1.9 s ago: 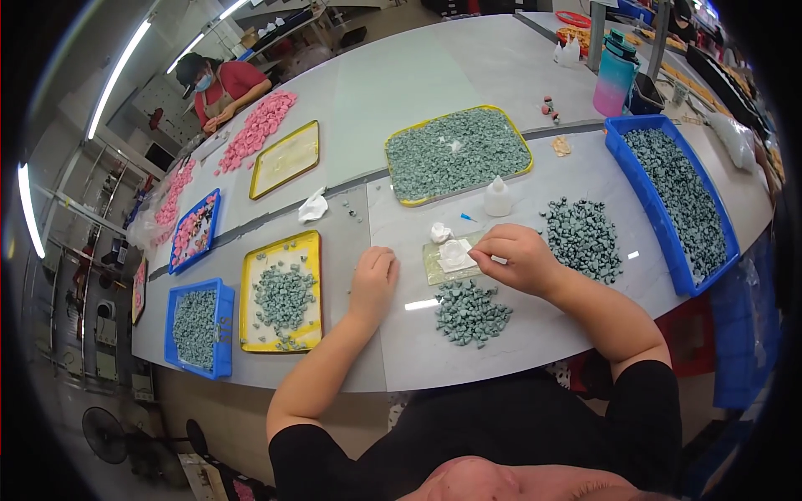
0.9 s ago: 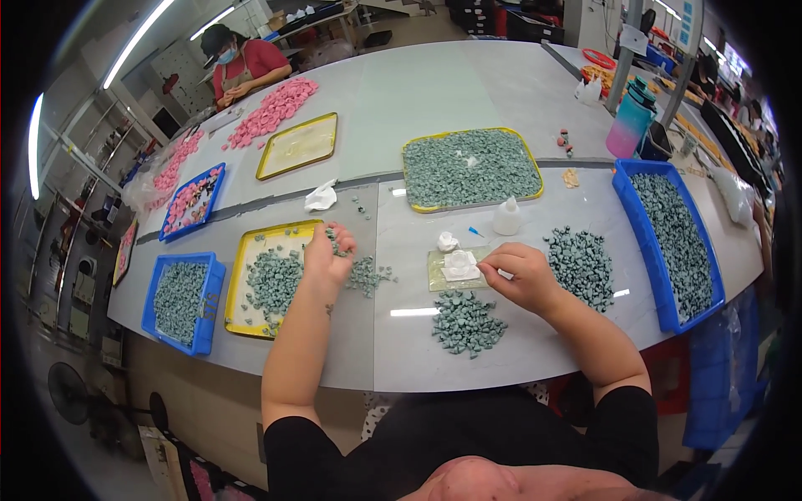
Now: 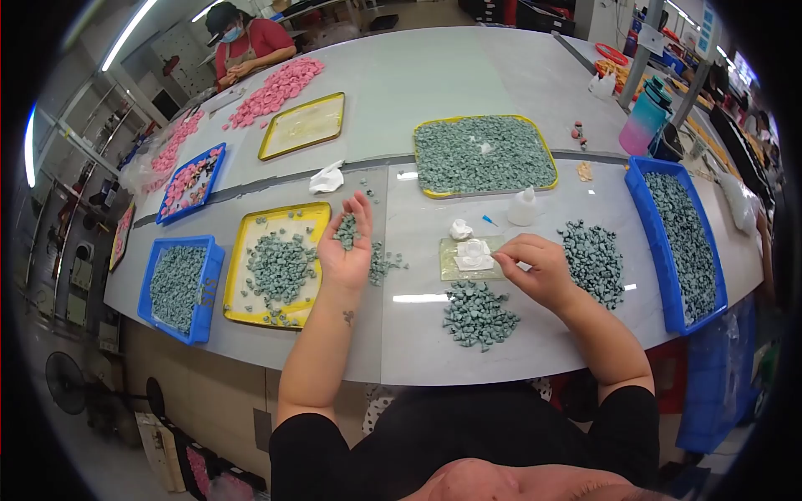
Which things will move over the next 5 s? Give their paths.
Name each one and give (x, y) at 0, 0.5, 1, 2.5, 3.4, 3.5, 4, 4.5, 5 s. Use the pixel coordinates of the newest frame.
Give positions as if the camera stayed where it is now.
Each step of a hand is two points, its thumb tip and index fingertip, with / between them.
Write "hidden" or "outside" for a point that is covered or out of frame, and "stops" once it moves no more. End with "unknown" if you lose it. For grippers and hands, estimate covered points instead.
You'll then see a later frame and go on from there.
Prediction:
handful of small green plastic parts: (347, 232) (404, 234) (442, 234) (438, 242) hidden hidden hidden hidden hidden
small green and black plastic piece: hidden hidden hidden (461, 235) (457, 218) (460, 218) (463, 222) (462, 225) (452, 233)
left hand: (342, 215)/(342, 202) (407, 214)/(406, 219) (448, 215)/(458, 219) (453, 235)/(460, 239) (438, 231)/(445, 233) (437, 231)/(445, 233) (440, 228)/(446, 228) (444, 229)/(446, 232) (443, 230)/(444, 240)
right hand: (500, 258)/(501, 256) (532, 220)/(526, 207) (543, 219)/(540, 214) (471, 245)/(464, 232) (469, 228)/(461, 218) (468, 226)/(464, 217) (468, 223)/(468, 225) (467, 228)/(467, 228) (460, 246)/(456, 233)

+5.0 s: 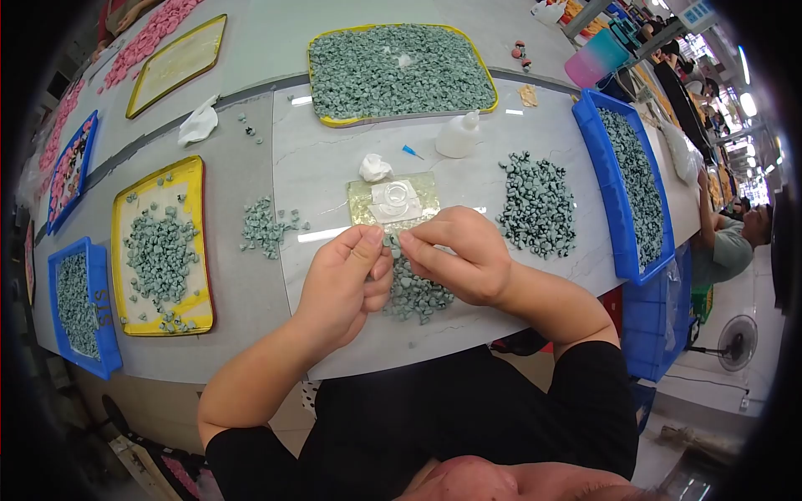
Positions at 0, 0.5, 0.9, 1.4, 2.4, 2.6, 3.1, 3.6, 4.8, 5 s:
handful of small green plastic parts: hidden (338, 270) (346, 277) (349, 251) (370, 254) (362, 251) hidden hidden (329, 271) (335, 271)
small green and black plastic piece: (397, 235) (378, 254) (382, 254) hidden hidden hidden hidden hidden hidden hidden
small green and black plastic piece: hidden hidden hidden hidden (408, 234) (400, 236) (394, 198) (386, 213) (367, 251) (375, 258)
left hand: (374, 229)/(380, 248) (362, 247)/(365, 264) (369, 256)/(363, 269) (351, 227)/(367, 232) (395, 238)/(405, 239) (388, 235)/(398, 235) (370, 236)/(382, 233) (351, 236)/(357, 249) (353, 251)/(356, 266) (365, 255)/(361, 270)
right hand: (415, 257)/(408, 240) (395, 271)/(387, 260) (391, 266)/(387, 257) (428, 262)/(421, 254) (422, 246)/(420, 229) (418, 248)/(410, 233) (421, 219)/(402, 198) (402, 224)/(394, 209) (383, 262)/(375, 249) (398, 263)/(387, 251)

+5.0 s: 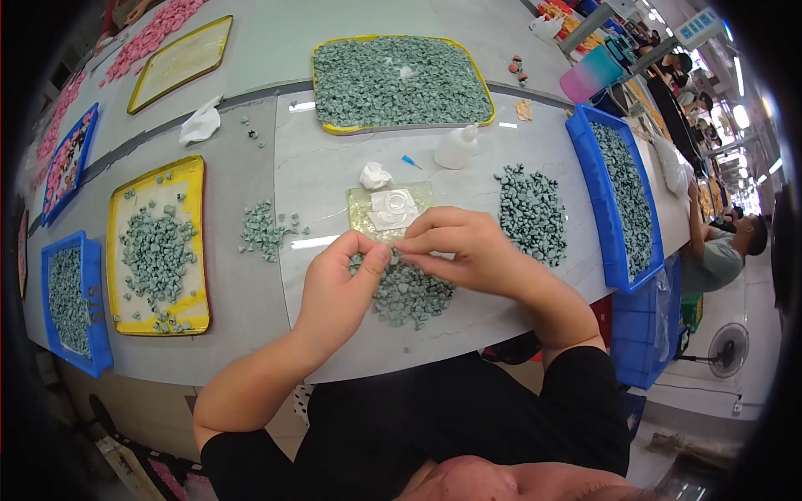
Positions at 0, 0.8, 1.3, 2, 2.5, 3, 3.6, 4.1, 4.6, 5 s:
handful of small green plastic parts: (356, 263) (360, 240) (372, 255) (353, 250) (339, 247) (342, 247) hidden hidden hidden hidden
small green and black plastic piece: hidden (495, 199) (433, 222) (418, 203) (403, 205) (405, 217) (390, 241) (378, 256) (372, 260) hidden
left hand: (386, 249)/(380, 263) (385, 228)/(392, 227) (401, 241)/(409, 245) (381, 233)/(397, 233) (364, 231)/(366, 239) (367, 230)/(370, 235) (372, 230)/(374, 260) (364, 240)/(369, 269) (357, 251)/(362, 277) (419, 338)/(407, 326)
right hand: (416, 257)/(407, 245) (509, 202)/(502, 197) (452, 230)/(440, 212) (431, 221)/(424, 207) (426, 225)/(410, 207) (416, 220)/(411, 219) (407, 259)/(402, 246) (391, 275)/(388, 261) (391, 264)/(385, 250) (456, 250)/(446, 234)

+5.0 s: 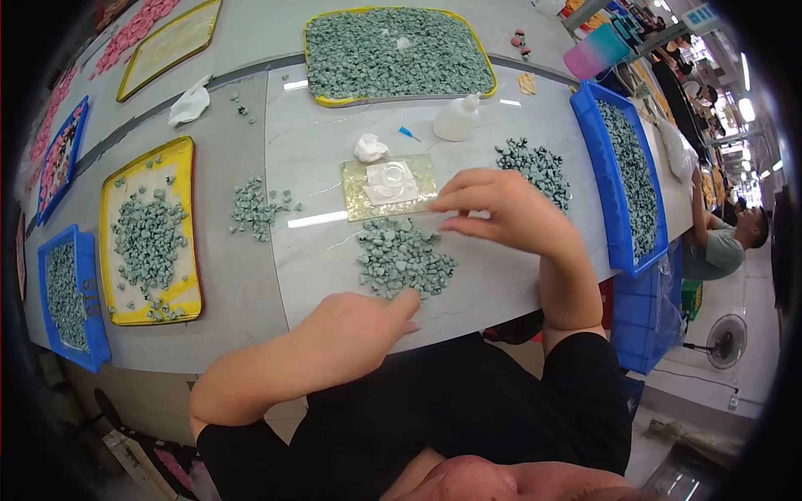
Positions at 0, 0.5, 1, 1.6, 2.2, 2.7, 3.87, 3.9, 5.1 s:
small green and black plastic piece: hidden (511, 184) (478, 190) (373, 236) (365, 243) hidden hidden hidden hidden
small green and black plastic piece: hidden hidden hidden hidden hidden hidden (368, 231) (368, 231) (373, 189)
left hand: (411, 330)/(397, 317) (415, 332)/(417, 318) (358, 239)/(366, 238) (355, 234)/(370, 226) (351, 241)/(363, 248) (304, 215)/(322, 213) (347, 233)/(362, 231) (348, 233)/(363, 232) (330, 235)/(335, 248)
right hand: (452, 229)/(440, 210) (517, 188)/(515, 180) (490, 200)/(479, 188) (397, 244)/(380, 224) (383, 243)/(369, 229) (366, 287)/(359, 275) (388, 231)/(382, 211) (386, 237)/(379, 217) (412, 217)/(382, 186)

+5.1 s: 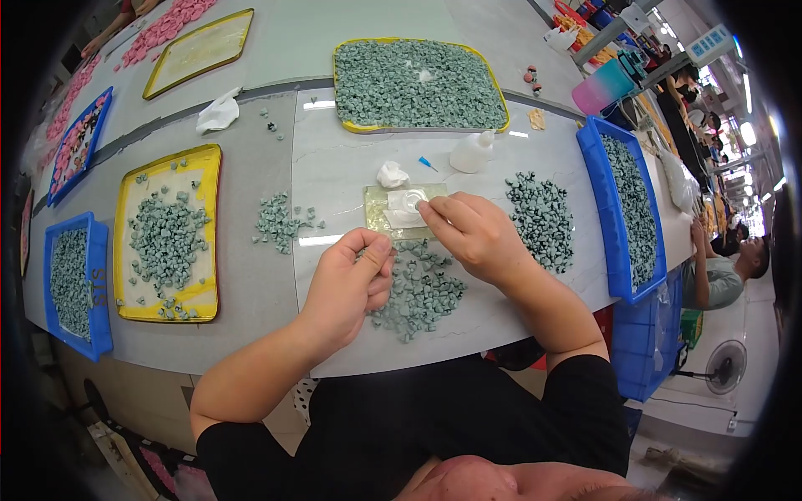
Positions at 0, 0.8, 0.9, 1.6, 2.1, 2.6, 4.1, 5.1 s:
small green and black plastic piece: (417, 205) (415, 230) (415, 230) (411, 236) (415, 235) (411, 239) hidden hidden
left hand: (382, 239)/(385, 251) (386, 236)/(388, 246) (386, 235)/(388, 244) (375, 237)/(380, 247) (380, 236)/(385, 247) (388, 238)/(392, 258) (424, 258)/(425, 276) (414, 234)/(423, 259)
right hand: (446, 231)/(426, 204) (428, 241)/(423, 227) (428, 242)/(422, 227) (425, 248)/(418, 234) (427, 247)/(423, 234) (426, 254)/(422, 239) (516, 220)/(510, 212) (436, 256)/(429, 235)

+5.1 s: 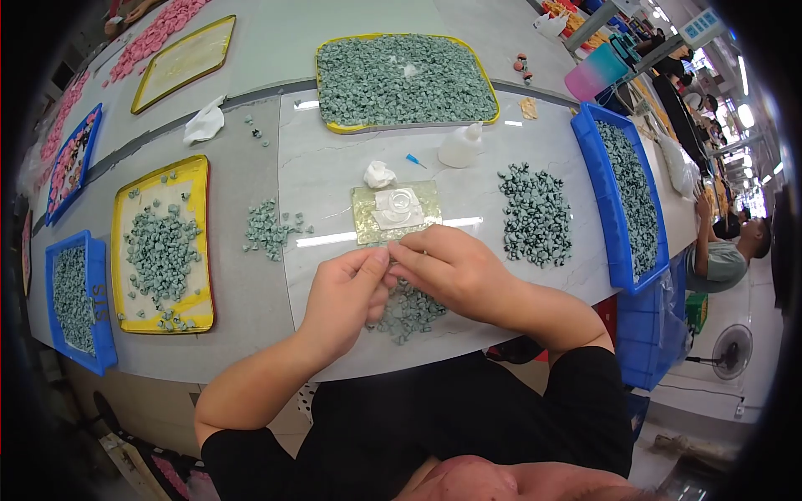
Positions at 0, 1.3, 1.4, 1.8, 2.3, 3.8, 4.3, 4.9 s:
small green and black plastic piece: (388, 250) (426, 270) (428, 271) hidden hidden (409, 200) (382, 251) (367, 268)
left hand: (382, 249)/(393, 275) (414, 281)/(429, 272) (416, 284)/(432, 275) (398, 280)/(414, 250) (411, 266)/(421, 251) (373, 242)/(380, 251) (361, 243)/(371, 265) (354, 254)/(360, 278)
right hand: (408, 270)/(397, 251) (448, 293)/(439, 272) (455, 288)/(449, 268) (502, 249)/(503, 240) (498, 245)/(503, 240) (430, 219)/(420, 203) (398, 269)/(394, 253) (390, 288)/(382, 274)

